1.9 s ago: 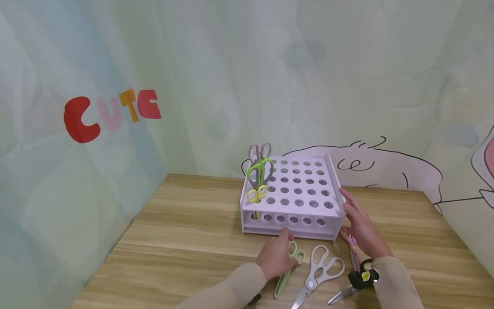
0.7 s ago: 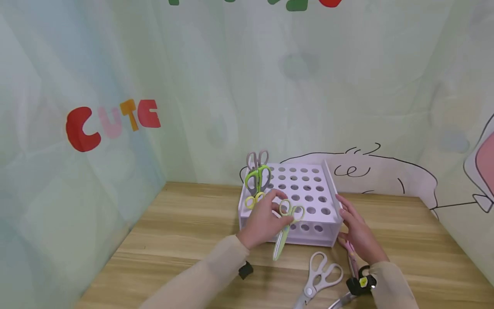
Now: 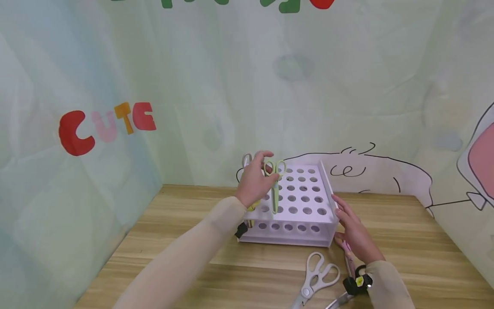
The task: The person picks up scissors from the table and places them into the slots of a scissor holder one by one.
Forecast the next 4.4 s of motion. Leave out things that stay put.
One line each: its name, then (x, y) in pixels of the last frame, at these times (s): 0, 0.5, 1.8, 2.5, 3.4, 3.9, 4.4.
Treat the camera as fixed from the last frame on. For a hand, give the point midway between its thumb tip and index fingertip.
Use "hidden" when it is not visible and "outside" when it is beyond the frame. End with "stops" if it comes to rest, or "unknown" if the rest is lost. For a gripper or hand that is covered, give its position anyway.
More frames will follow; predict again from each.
small pale green scissors: (275, 183) (276, 175) (281, 188) (283, 192) (282, 192) (278, 193) (278, 193)
left hand: (266, 164) (268, 161) (272, 182) (270, 188) (270, 173) (238, 166) (240, 195)

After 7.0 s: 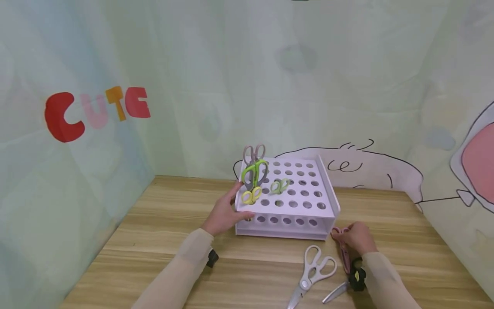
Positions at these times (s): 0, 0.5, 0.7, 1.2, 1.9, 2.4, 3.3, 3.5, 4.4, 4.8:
small pink scissors: (343, 248) (345, 246) (348, 241) (354, 227) (347, 206) (321, 194) (293, 187) (292, 188) (283, 195) (280, 197)
right hand: (328, 236) (334, 230) (337, 226) (345, 210) (339, 187) (320, 180) (297, 176) (295, 176) (279, 187) (275, 193)

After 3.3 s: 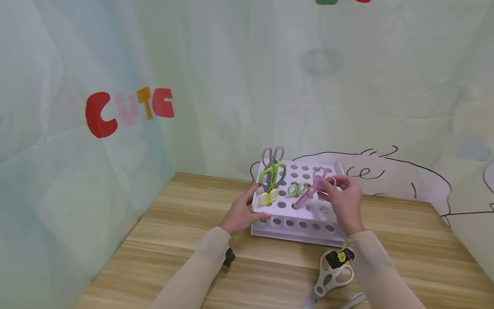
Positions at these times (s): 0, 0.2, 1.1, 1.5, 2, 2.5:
small pink scissors: (312, 190) (310, 191) (302, 197) (299, 200) stops
right hand: (315, 179) (313, 179) (296, 190) (292, 195) stops

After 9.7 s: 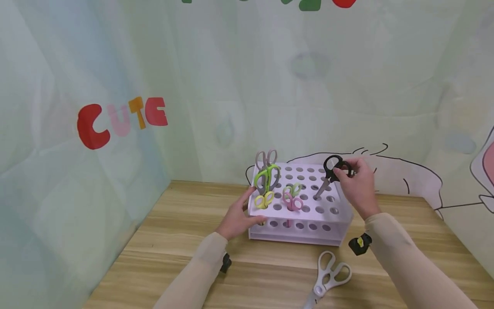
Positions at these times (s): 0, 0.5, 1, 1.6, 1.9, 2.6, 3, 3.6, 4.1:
black-handled scissors: (328, 179) (324, 184) (322, 188) stops
right hand: (329, 166) (321, 173) (317, 178) (315, 178) (314, 180) (313, 181) (314, 180) (331, 170) (337, 191)

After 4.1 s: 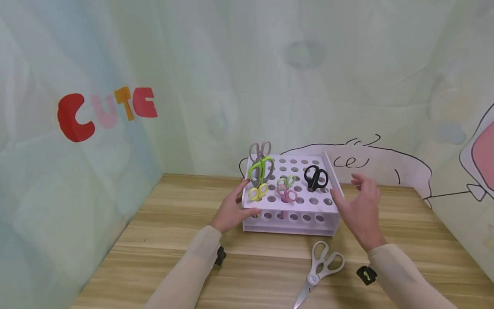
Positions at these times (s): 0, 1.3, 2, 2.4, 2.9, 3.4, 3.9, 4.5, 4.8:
large white scissors: (314, 276) (314, 276) (317, 276) (322, 275) (332, 276) (333, 276) (330, 272) (333, 257) (334, 258)
right hand: (332, 183) (319, 244) (312, 248) (309, 248) (312, 242) (315, 244) (316, 243) (321, 227) (322, 227)

